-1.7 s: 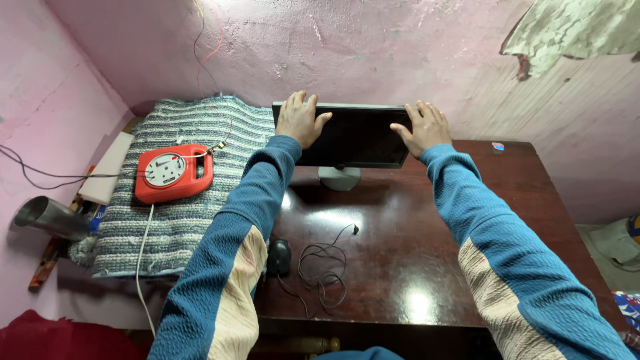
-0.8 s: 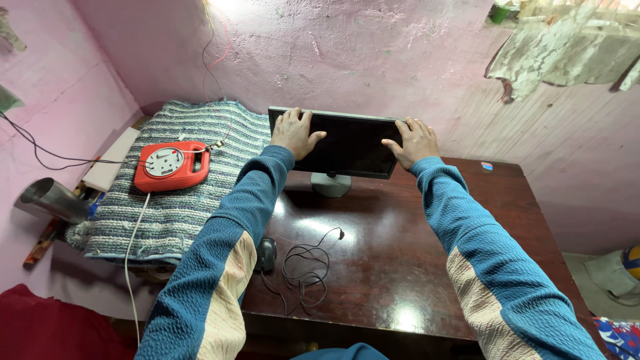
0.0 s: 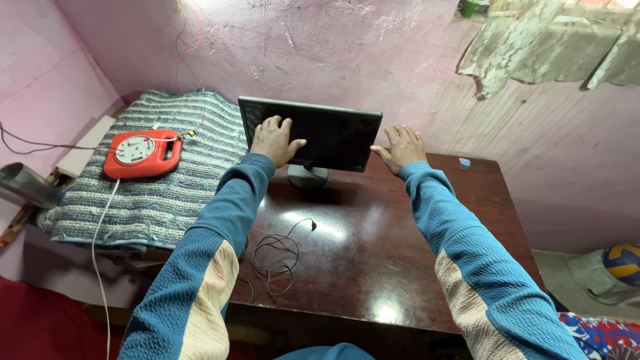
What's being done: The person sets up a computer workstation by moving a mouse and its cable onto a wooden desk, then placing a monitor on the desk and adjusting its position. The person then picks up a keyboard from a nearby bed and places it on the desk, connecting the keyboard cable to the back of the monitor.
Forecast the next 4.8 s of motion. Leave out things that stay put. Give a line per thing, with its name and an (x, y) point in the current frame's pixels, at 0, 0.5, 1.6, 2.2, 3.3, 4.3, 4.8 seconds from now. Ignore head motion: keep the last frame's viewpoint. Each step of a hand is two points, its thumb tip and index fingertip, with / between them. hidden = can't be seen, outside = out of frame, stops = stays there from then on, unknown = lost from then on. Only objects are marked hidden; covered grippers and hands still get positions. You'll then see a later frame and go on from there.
black wired mouse: (241, 248) (241, 248) (241, 248) (241, 248) (241, 248) (268, 261) (276, 261)
left hand: (303, 141)/(287, 118) (292, 160)/(277, 137) (286, 236)/(276, 217) (292, 229)/(281, 210) (280, 291)/(256, 262) (272, 269)/(271, 261) (271, 265)/(275, 256)
right hand: (373, 148)/(388, 128) (361, 157)/(377, 138) (329, 226)/(342, 208) (340, 237)/(353, 219) (344, 277)/(355, 256) (323, 281)/(337, 261) (328, 292)/(342, 272)

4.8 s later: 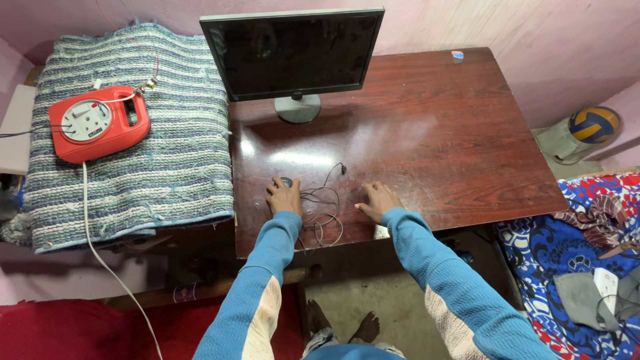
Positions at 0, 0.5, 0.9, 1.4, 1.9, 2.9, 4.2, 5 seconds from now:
black wired mouse: (283, 190) (266, 196) (286, 189) (348, 185) (378, 171) (415, 161) (424, 169) (424, 169)
left hand: (289, 194)/(291, 184) (280, 199)/(282, 190) (301, 192)/(299, 185) (347, 188)/(336, 175) (371, 195)/(357, 169) (363, 180)/(345, 156) (338, 205)/(311, 180) (362, 231)/(339, 203)
right hand: (357, 205)/(365, 183) (356, 208)/(362, 187) (352, 206)/(359, 185) (358, 206)/(375, 168) (391, 192)/(385, 163) (431, 173)/(439, 147) (461, 209)/(474, 181) (499, 253)/(520, 223)

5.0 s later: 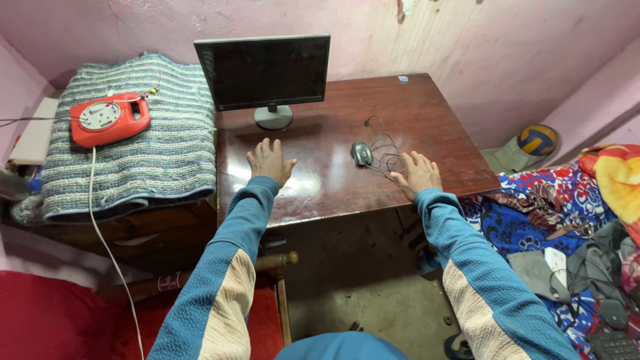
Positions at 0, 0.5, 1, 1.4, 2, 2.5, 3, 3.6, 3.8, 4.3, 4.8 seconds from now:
left hand: (293, 161)/(276, 142) (317, 164)/(302, 143) (367, 168)/(354, 145) (422, 182)/(414, 156) (498, 215)/(493, 186) (544, 237)/(546, 208) (575, 258)/(578, 231) outside outside outside outside
right hand: (392, 175)/(406, 153) (429, 194)/(447, 174) (479, 214)/(501, 197) (532, 248)/(558, 234) (600, 309)/(631, 302) outside outside outside outside outside outside

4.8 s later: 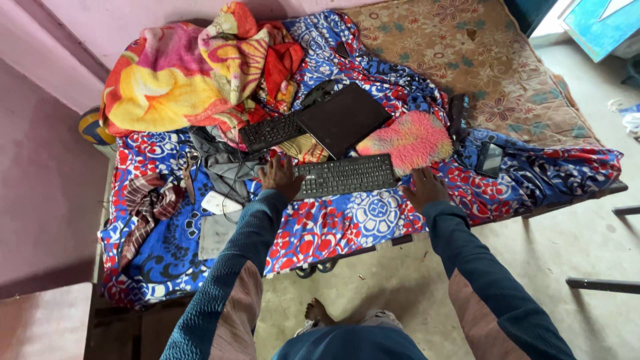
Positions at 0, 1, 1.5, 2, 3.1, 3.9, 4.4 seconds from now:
black wired keyboard with white logo: (338, 176) (338, 176) (335, 178) (343, 180) (346, 150) (337, 114) (319, 103)
left hand: (304, 176)/(287, 155) (319, 174)/(303, 160) (315, 172)/(300, 159) (313, 172)/(299, 159) (313, 179)/(294, 145) (295, 140)/(298, 110) (291, 116)/(297, 95)
right hand: (402, 188)/(414, 170) (375, 185)/(383, 171) (375, 197)/(385, 185) (380, 188)/(390, 190) (400, 135)/(396, 139) (424, 86)/(409, 95) (386, 128)/(382, 82)

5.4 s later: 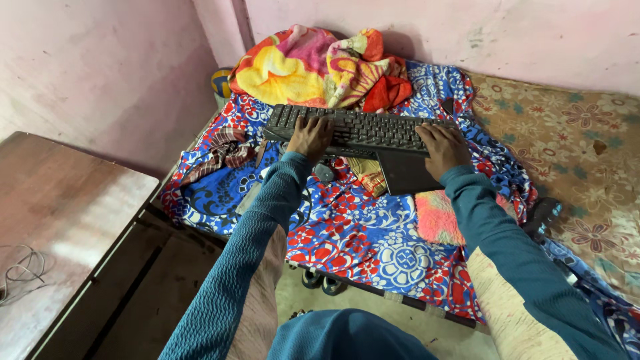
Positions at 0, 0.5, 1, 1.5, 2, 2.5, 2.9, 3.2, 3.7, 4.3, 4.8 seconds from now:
black wired keyboard with white logo: (363, 131) (371, 114) (380, 68) (388, 58) (411, 78) (396, 102) (349, 104) (292, 113) (168, 179) (41, 280) outside
left hand: (325, 137)/(331, 119) (296, 129)/(305, 93) (296, 131)/(259, 108) (292, 147)/(287, 149) (282, 95)/(285, 108) (296, 85)/(303, 99) (248, 119)/(255, 121) (190, 150)/(197, 154) (53, 257)/(66, 254) outside outside
right hand: (429, 156)/(420, 127) (431, 143)/(426, 112) (447, 113)/(449, 79) (459, 108)/(461, 75) (474, 119)/(475, 90) (456, 133)/(450, 104) (419, 118)/(414, 94) (367, 116)/(362, 85) (262, 146)/(238, 127) (151, 206)/(113, 200) (88, 256)/(46, 251)

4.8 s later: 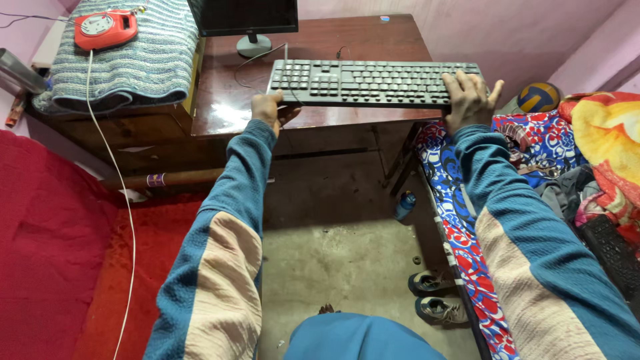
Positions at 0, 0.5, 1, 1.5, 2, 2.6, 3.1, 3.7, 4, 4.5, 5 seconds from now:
black wired keyboard with white logo: (376, 83) (341, 85) (351, 105) (360, 100) (336, 98) (334, 97) (333, 94) (335, 92) (349, 81) stops
left hand: (280, 90)/(286, 95) (243, 107)/(247, 109) (252, 122)/(250, 122) (269, 95)/(238, 81) (285, 112)/(296, 88) (293, 107)/(298, 91) (290, 104)/(293, 88) (293, 101)/(293, 87) (287, 114)/(269, 80) (281, 106)/(240, 81) (277, 90)/(231, 86)
right hand: (447, 99)/(446, 75) (415, 96)/(456, 59) (388, 118)/(373, 92) (392, 109)/(380, 91) (369, 102)/(358, 85) (372, 102)/(360, 85) (370, 98)/(359, 82) (371, 96)/(360, 80) (383, 87)/(374, 69) (386, 86)/(376, 66) (378, 88)/(371, 68)

